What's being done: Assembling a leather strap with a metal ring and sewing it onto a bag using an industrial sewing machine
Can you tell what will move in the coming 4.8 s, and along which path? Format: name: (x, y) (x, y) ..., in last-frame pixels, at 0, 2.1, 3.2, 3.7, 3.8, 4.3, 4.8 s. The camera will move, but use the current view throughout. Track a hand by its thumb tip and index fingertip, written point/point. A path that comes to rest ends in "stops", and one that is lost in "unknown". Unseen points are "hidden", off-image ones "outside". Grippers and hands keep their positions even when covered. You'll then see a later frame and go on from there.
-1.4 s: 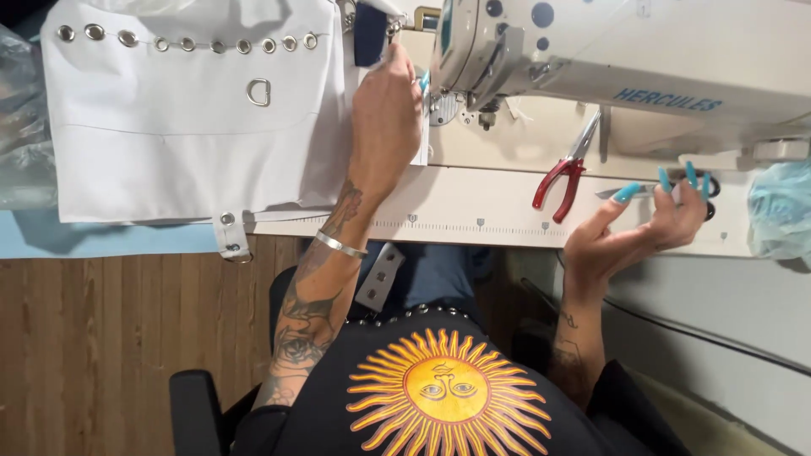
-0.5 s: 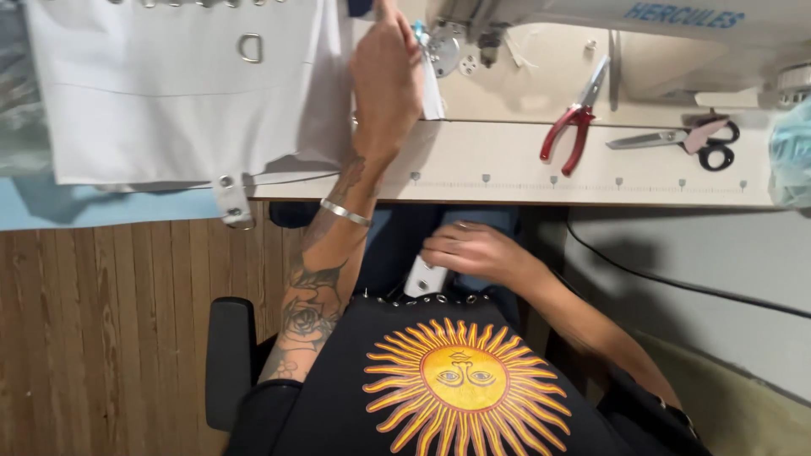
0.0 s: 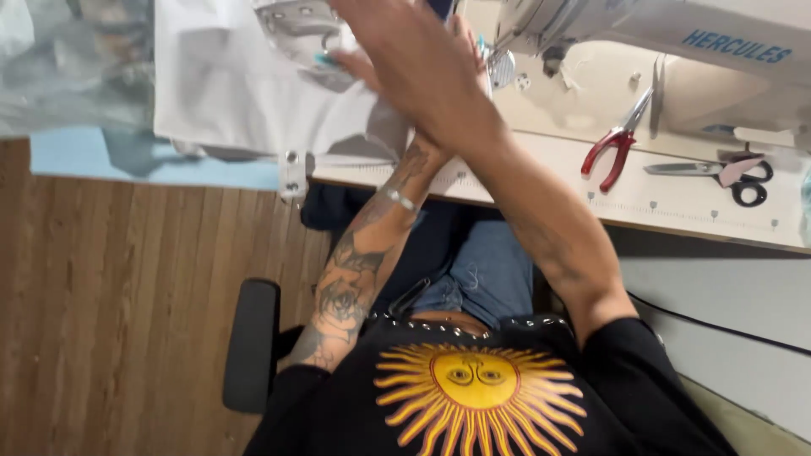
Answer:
small white folded strip: (485, 79) (507, 104) (502, 150) (505, 182) (506, 183) (511, 183) (500, 187)
white strap with metal eyelets: (298, 32) (298, 65) stops
left hand: (440, 67)/(436, 46) (514, 162)/(505, 114) (505, 180)/(502, 153) (505, 211)/(498, 187) (501, 212)/(500, 189) (522, 223)/(520, 168) (496, 218)/(498, 182)

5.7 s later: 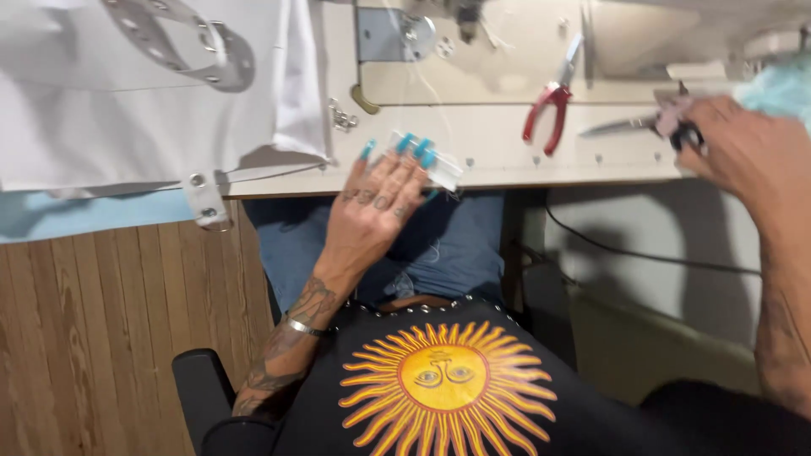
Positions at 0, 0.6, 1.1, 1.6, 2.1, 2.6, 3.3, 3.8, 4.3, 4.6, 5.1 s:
black-handled scissors: (655, 122) (673, 158) (489, 153) (441, 140) (435, 138) (437, 138) (479, 254) (539, 208) (307, 369) (335, 247) (188, 246)
small white folded strip: (424, 160) (398, 157) (402, 156) (388, 144) (386, 139) (387, 139) outside (213, 281) (170, 292) (112, 334) (62, 366)
left hand: (425, 196)/(426, 165) (403, 187)/(413, 176) (427, 182)/(421, 173) (399, 181)/(410, 161) (397, 175)/(408, 159) (396, 174)/(412, 157) outside (198, 281)/(163, 282) (157, 313)/(101, 338) (98, 362)/(50, 389) (46, 388)/outside
right hand: (681, 135)/(699, 114) (697, 204)/(704, 184) (509, 194)/(518, 198) (464, 175)/(487, 178) (459, 177)/(480, 180) (457, 175)/(477, 179) (523, 291)/(543, 275) (539, 248)/(559, 235) (358, 415)/(318, 372) (344, 285)/(322, 252) (145, 313)/(164, 251)

